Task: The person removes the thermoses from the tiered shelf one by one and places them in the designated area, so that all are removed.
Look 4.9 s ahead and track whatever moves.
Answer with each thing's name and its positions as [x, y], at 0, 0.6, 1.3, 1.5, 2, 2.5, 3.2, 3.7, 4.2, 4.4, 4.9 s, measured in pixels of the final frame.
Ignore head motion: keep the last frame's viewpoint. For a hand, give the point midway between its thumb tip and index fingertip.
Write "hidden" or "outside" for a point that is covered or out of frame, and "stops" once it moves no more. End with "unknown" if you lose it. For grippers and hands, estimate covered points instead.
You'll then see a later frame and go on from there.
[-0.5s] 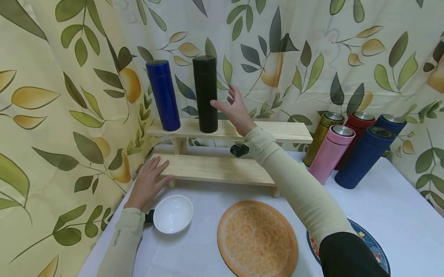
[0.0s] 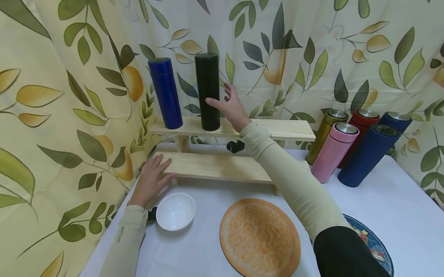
black thermos: [209, 92] [209, 92] [208, 92] [209, 92] [212, 93] [228, 85] [275, 72] [300, 63] [329, 57] [347, 58] [380, 60]
right hand: [225, 91] [216, 95] [213, 103] [213, 104] [215, 105] [232, 98] [275, 85] [298, 76] [324, 71] [338, 70] [369, 70]

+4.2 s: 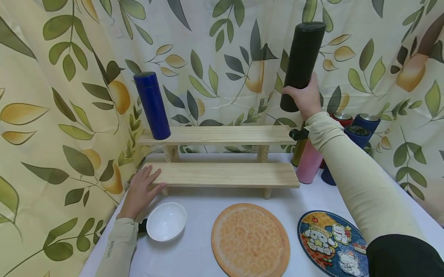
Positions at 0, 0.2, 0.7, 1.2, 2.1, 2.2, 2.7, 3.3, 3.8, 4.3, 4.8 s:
black thermos: [302, 67] [317, 67] [347, 68] [370, 72] [414, 77] [419, 80] [414, 102] [404, 125] [394, 135] [380, 147] [376, 151]
right hand: [298, 79] [310, 78] [338, 77] [358, 81] [407, 89] [412, 90] [413, 110] [405, 133] [397, 143] [383, 154] [377, 158]

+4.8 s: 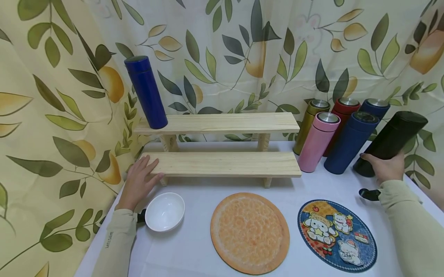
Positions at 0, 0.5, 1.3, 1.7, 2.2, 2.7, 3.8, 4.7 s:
black thermos: [388, 144] [384, 145] [384, 145] [362, 145] stops
right hand: [384, 147] [381, 148] [386, 148] [415, 121] [428, 84] [367, 63] [277, 54] [228, 64]

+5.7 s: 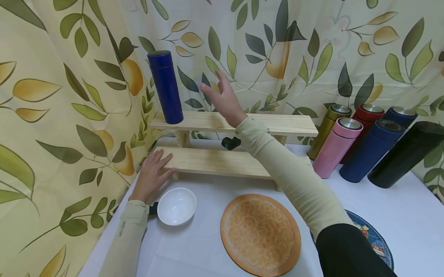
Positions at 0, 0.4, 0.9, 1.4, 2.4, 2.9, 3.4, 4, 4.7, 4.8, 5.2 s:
glossy royal blue thermos: [166, 88] [166, 88] [166, 88] [166, 88] [167, 88] [173, 87] [183, 78] [204, 77] [235, 84] [239, 87] [256, 96]
right hand: [217, 77] [204, 79] [188, 81] [183, 86] [177, 97] [182, 96] [190, 87] [210, 87] [237, 94] [240, 96] [257, 105]

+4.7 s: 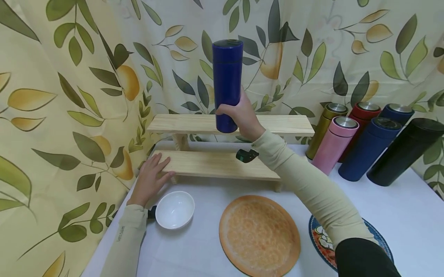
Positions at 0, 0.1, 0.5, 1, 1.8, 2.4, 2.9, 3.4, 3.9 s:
glossy royal blue thermos: [228, 86] [232, 89] [250, 98] [274, 104] [314, 119] [339, 134] [355, 147] [353, 161] [350, 168]
right hand: [230, 96] [233, 98] [251, 106] [273, 113] [310, 125] [332, 138] [348, 149] [349, 161] [347, 167]

